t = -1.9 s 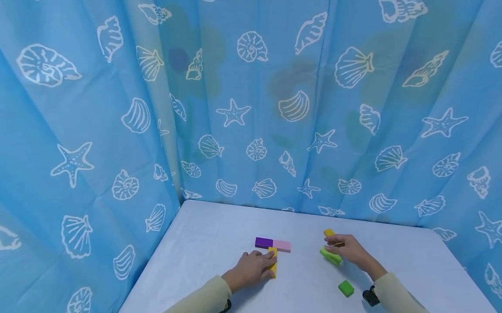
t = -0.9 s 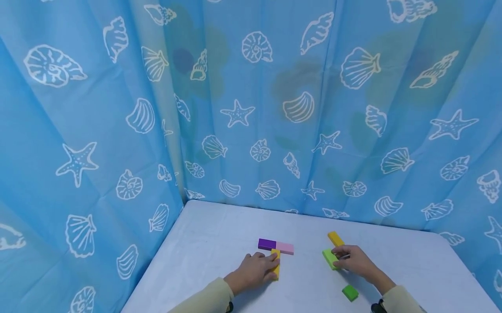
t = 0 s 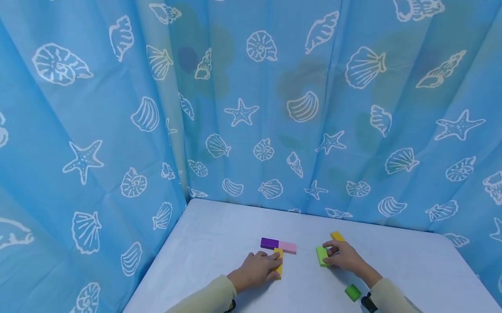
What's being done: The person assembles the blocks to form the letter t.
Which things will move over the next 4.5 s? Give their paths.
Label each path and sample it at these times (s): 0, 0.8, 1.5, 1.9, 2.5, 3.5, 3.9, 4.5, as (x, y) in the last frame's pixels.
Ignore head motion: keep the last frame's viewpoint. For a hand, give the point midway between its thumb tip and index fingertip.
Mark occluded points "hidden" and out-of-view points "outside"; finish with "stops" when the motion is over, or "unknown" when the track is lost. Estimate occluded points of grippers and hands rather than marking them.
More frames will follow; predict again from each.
light green rectangular block: (322, 256) (319, 253) (311, 244) (307, 239) (302, 235) (300, 234) (299, 233) (295, 231)
right hand: (323, 250) (319, 247) (312, 238) (308, 233) (303, 229) (303, 229) (302, 228) (298, 226)

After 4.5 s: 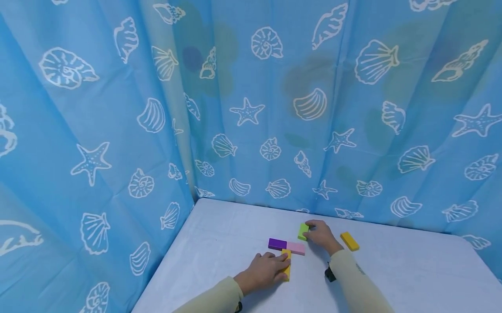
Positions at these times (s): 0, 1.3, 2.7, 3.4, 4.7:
light green rectangular block: (304, 231) (293, 231) (289, 232) stops
right hand: (306, 226) (297, 226) (292, 227) stops

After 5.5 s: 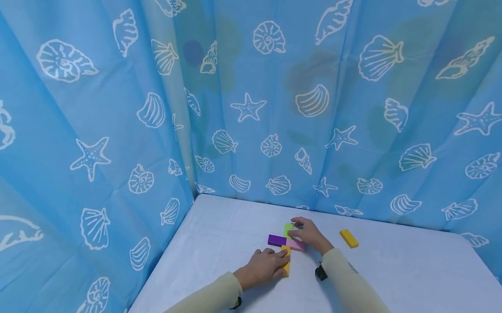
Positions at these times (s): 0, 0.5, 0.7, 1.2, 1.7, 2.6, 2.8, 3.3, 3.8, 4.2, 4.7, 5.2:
green square block: hidden hidden hidden (363, 293) (363, 293) (363, 293) (363, 293) (363, 293) (363, 293) (363, 293) (359, 295) (350, 298)
right hand: (292, 224) (300, 224) (304, 226) (311, 226) (321, 228) (339, 246) (344, 248) (356, 264) (359, 279) (356, 286) (351, 287) (349, 292)

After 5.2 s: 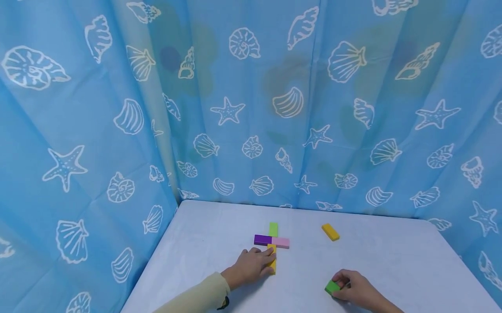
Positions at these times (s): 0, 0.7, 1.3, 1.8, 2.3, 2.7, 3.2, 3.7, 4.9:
green square block: (333, 288) (324, 291) (311, 291) (299, 288) (289, 288) (283, 286) (277, 283) (275, 282) (273, 281)
right hand: (332, 282) (326, 283) (314, 283) (302, 282) (292, 281) (287, 279) (281, 277) (279, 276) (279, 272)

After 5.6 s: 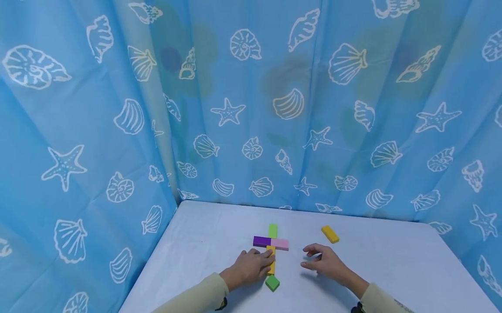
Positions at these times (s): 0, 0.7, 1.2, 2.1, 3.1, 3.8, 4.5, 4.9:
yellow rectangular block: (330, 234) (330, 234) (330, 234) (330, 234) (330, 234) (321, 241) (319, 250) (318, 254)
right hand: (304, 254) (329, 241) (342, 238) (338, 236) (333, 234) (324, 238) (323, 246) (323, 249)

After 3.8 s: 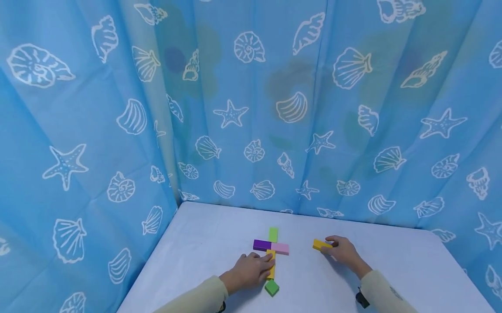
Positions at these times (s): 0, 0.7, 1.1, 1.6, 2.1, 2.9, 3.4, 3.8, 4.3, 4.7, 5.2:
yellow rectangular block: (322, 246) (320, 255) (319, 259) (316, 267) (312, 275) (302, 285) (297, 287) (295, 288) (293, 288) stops
right hand: (326, 242) (324, 251) (324, 254) (321, 262) (317, 270) (307, 278) (302, 280) (300, 281) (298, 283) stops

